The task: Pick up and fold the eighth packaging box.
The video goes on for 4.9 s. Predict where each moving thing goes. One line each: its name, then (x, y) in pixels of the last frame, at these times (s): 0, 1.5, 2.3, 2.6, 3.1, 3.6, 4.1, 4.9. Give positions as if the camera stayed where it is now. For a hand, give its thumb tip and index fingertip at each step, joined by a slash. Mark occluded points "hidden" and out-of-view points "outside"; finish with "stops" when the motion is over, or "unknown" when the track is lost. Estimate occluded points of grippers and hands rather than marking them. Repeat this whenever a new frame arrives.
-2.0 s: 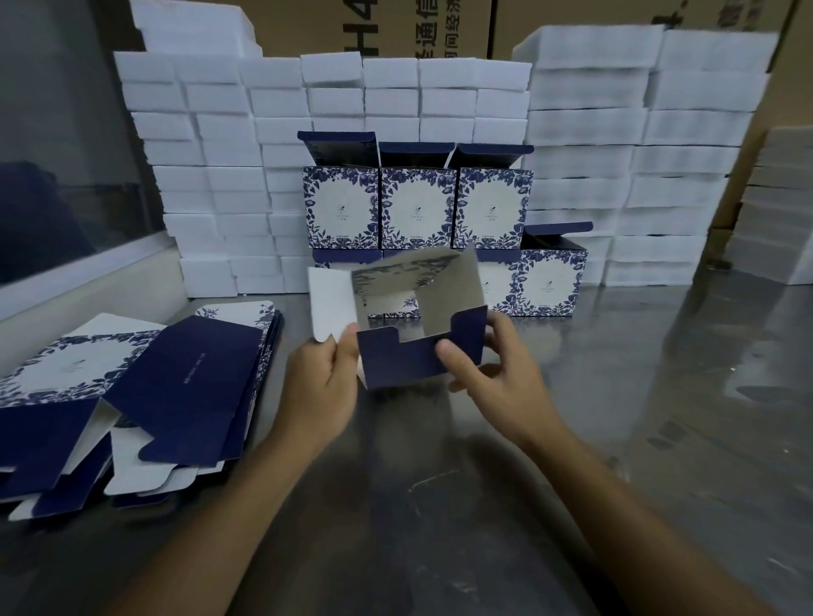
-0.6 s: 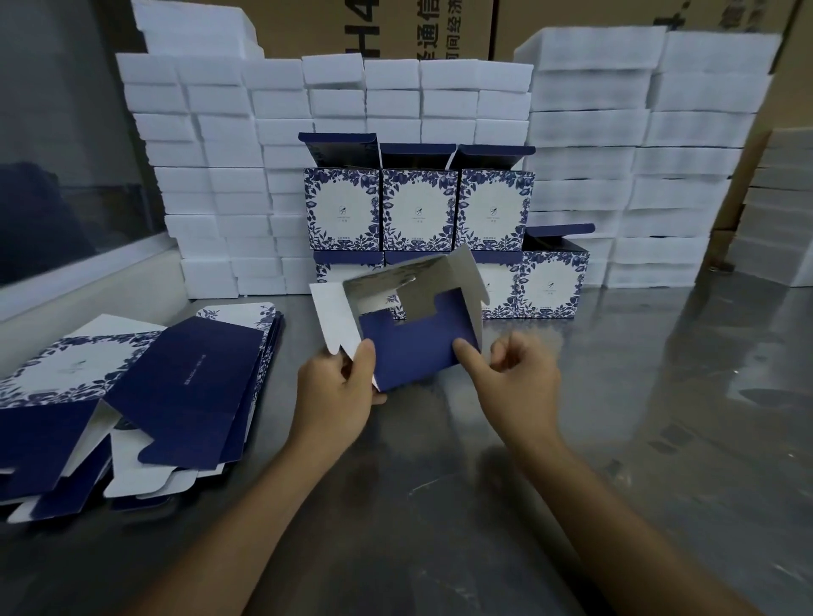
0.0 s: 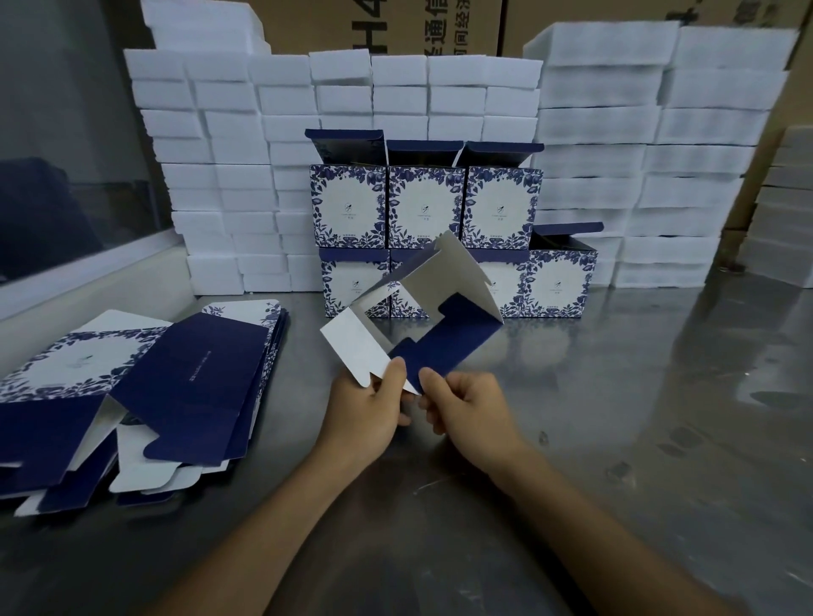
navy and white floral packaging box: (417, 315) (406, 346) (412, 354) (411, 353) (424, 357) (430, 361) (428, 363) (428, 357)
left hand: (397, 361)/(408, 384) (364, 312)/(355, 283) (381, 319)/(375, 331) (385, 319)/(379, 331) (391, 321)/(392, 336) (400, 350)/(381, 363) (380, 347)/(366, 380) (392, 393)/(366, 416)
right hand: (421, 368)/(427, 418) (457, 334)/(454, 301) (448, 359)/(458, 354) (451, 366)/(460, 375) (450, 340)/(464, 303) (479, 320)/(477, 347) (483, 315)/(487, 356) (484, 314)/(486, 352)

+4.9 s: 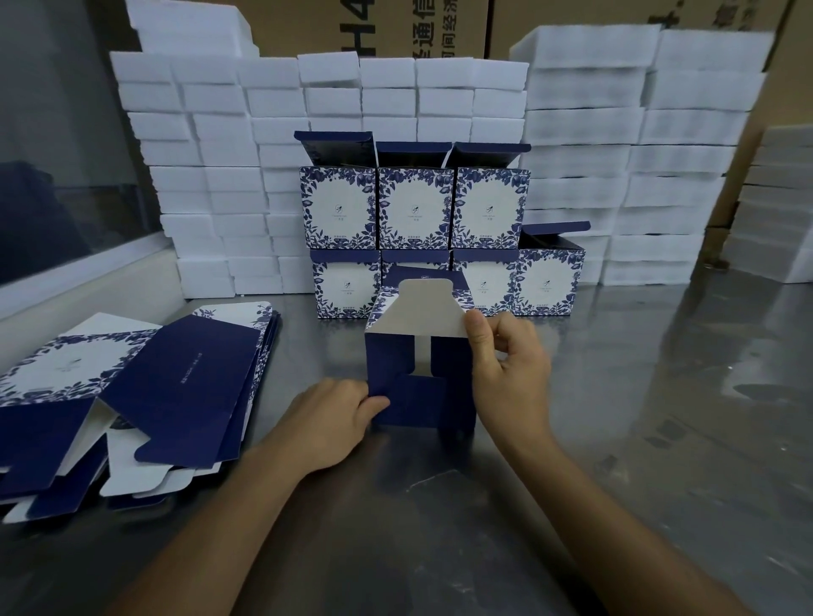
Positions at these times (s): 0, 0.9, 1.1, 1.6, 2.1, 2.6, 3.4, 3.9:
navy and white floral packaging box: (419, 356) (415, 348) (417, 347) (419, 350) (423, 351) (418, 350) (413, 353) (390, 321)
left hand: (385, 392)/(359, 416) (385, 343)/(394, 323) (387, 337)/(398, 326) (386, 337)/(394, 328) (384, 337)/(382, 329) (399, 374)/(356, 314) (399, 377)/(360, 317) (386, 370)/(341, 316)
right hand: (473, 312)/(476, 350) (415, 346)/(415, 340) (414, 343)/(410, 342) (440, 339)/(442, 341) (472, 332)/(469, 333) (434, 372)/(453, 338) (432, 369)/(457, 307) (438, 337)/(443, 329)

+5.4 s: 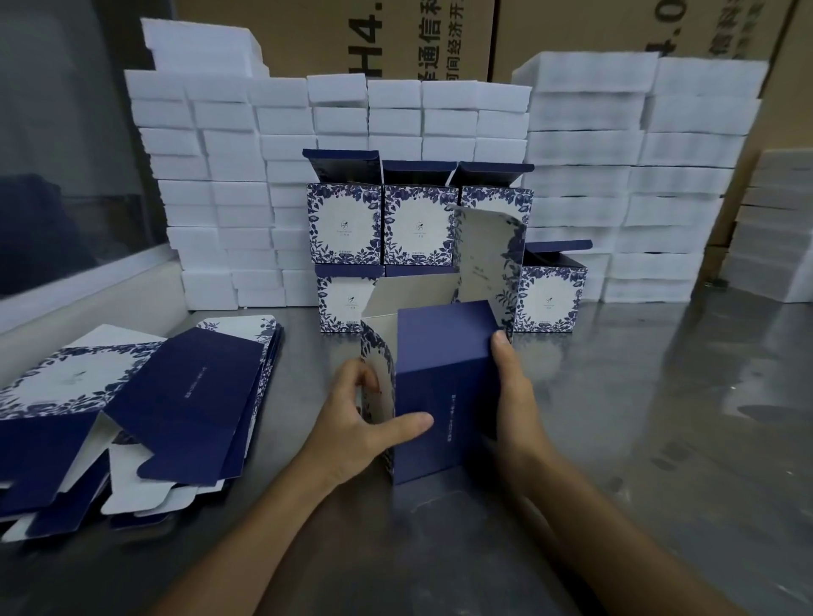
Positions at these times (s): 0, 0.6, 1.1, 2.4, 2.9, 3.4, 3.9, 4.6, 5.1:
navy and white floral packaging box: (434, 387) (431, 355) (424, 354) (436, 380) (411, 367) (400, 364) (413, 360) (439, 363) (413, 385)
left hand: (428, 421)/(382, 391) (432, 430)/(382, 358) (419, 428)/(376, 363) (400, 357)/(385, 336) (329, 314)/(358, 329) (327, 333)/(351, 351) (366, 351)/(358, 388) (394, 353)/(360, 338) (388, 348)/(373, 342)
right hand: (482, 330)/(450, 341) (487, 354)/(491, 393) (455, 362)/(469, 411) (489, 326)/(473, 352) (472, 329)/(459, 335) (455, 340)/(448, 329) (460, 325)/(463, 320) (513, 321)/(476, 338) (469, 358)/(482, 347)

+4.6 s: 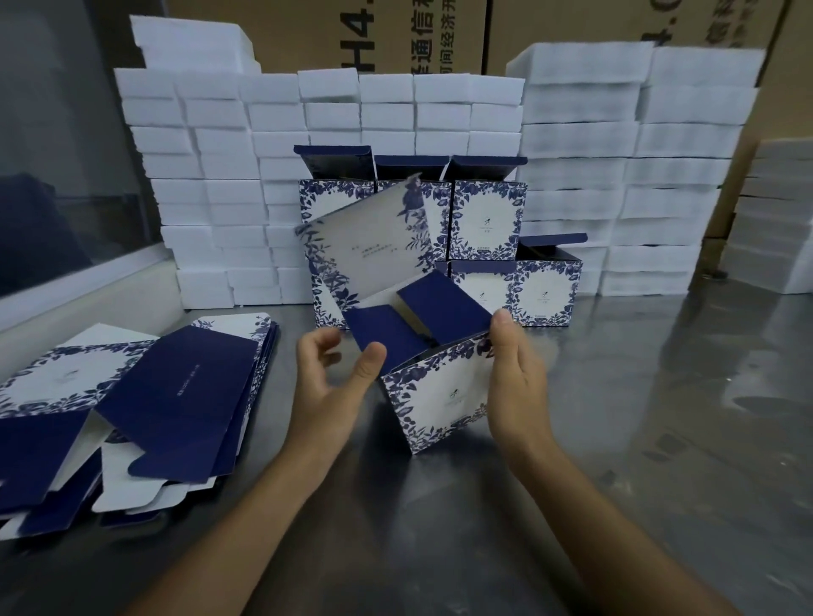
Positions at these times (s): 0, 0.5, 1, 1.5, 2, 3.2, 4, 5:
navy and white floral packaging box: (429, 358) (404, 381) (404, 377) (412, 381) (415, 379) (420, 375) (411, 375) (394, 377)
left hand: (382, 348)/(351, 334) (378, 344)/(363, 338) (382, 352)/(338, 320) (351, 327)/(349, 361) (391, 352)/(394, 329) (379, 350)/(381, 330) (351, 348)/(359, 314) (396, 370)/(352, 318)
right hand: (503, 314)/(468, 333) (461, 353)/(474, 342) (466, 338)/(445, 324) (473, 313)/(434, 331) (415, 350)/(403, 340) (461, 337)/(468, 346) (394, 399)/(488, 299) (418, 370)/(433, 318)

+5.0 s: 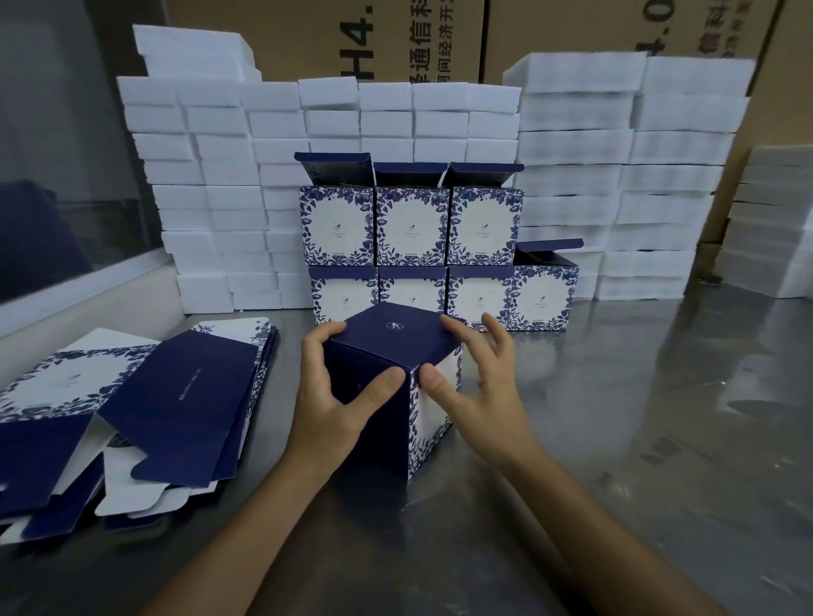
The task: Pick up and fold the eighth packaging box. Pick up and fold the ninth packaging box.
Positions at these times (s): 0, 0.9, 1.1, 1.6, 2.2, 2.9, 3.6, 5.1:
navy and white floral packaging box: (394, 381) (421, 381) (421, 380) (420, 379) (437, 361) (604, 228) (565, 223) (551, 224)
left hand: (396, 374)/(353, 323) (383, 353)/(395, 341) (378, 352)/(391, 338) (373, 352)/(384, 337) (437, 407)/(421, 332) (404, 387)/(395, 385) (406, 354)/(395, 357) (297, 383)/(260, 357)
right hand: (417, 375)/(432, 323) (431, 350)/(429, 342) (429, 352)/(433, 346) (455, 351)/(456, 338) (395, 409)/(484, 313) (542, 259)/(646, 196) (524, 235)/(594, 179) (478, 376)/(473, 383)

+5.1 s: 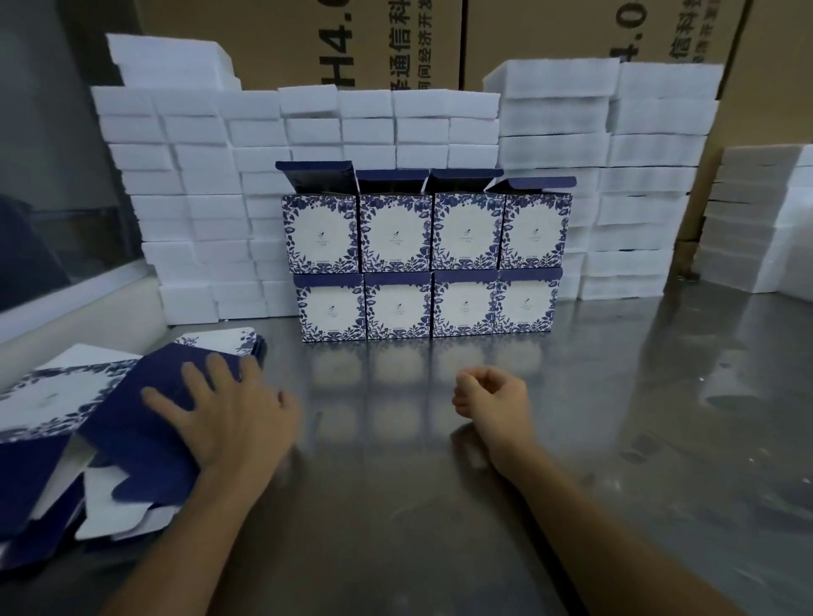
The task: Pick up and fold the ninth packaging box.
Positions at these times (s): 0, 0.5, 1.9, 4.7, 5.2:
navy and white floral packaging box: (108, 413) (107, 453) (190, 355) (400, 357) (382, 339)
left hand: (282, 394)/(244, 369) (243, 405)/(188, 402) (297, 393)/(311, 327) (307, 339)/(343, 340) (339, 347)/(355, 339)
right hand: (464, 382)/(459, 388) (466, 372)/(462, 377) (453, 371)/(449, 382) (480, 324)/(459, 330) (401, 369)/(397, 342)

